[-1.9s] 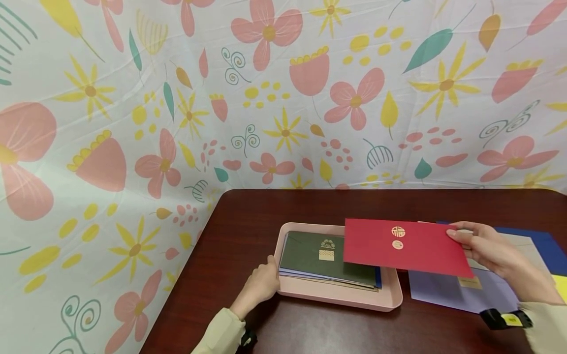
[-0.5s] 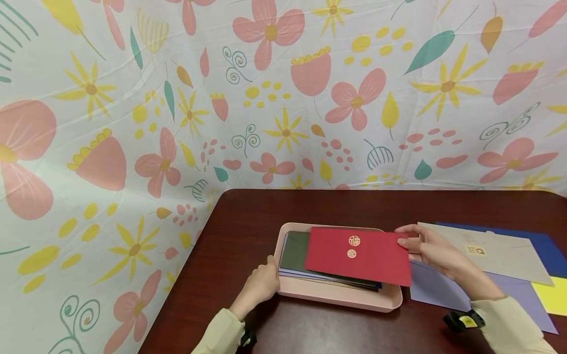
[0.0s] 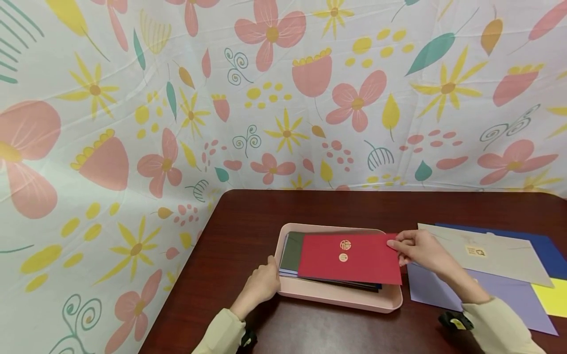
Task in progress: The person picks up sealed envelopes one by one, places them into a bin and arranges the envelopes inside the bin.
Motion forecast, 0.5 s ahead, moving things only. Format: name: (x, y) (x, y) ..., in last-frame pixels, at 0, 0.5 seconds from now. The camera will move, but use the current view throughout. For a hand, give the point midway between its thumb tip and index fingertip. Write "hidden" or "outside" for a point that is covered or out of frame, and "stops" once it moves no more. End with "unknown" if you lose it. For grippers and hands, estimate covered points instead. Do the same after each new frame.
red envelope with gold emblem: (349, 259) (338, 260)

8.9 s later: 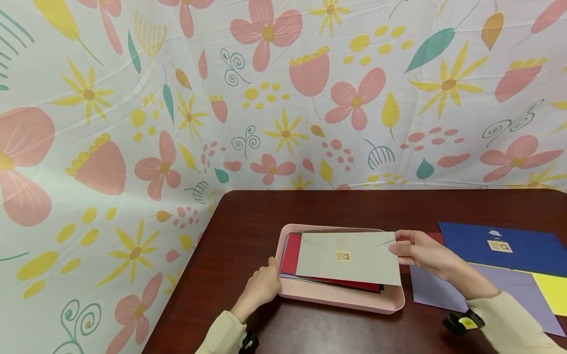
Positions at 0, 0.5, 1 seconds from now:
light gray envelope: (348, 257) (334, 258) (331, 260)
right hand: (399, 242) (387, 249) (411, 238)

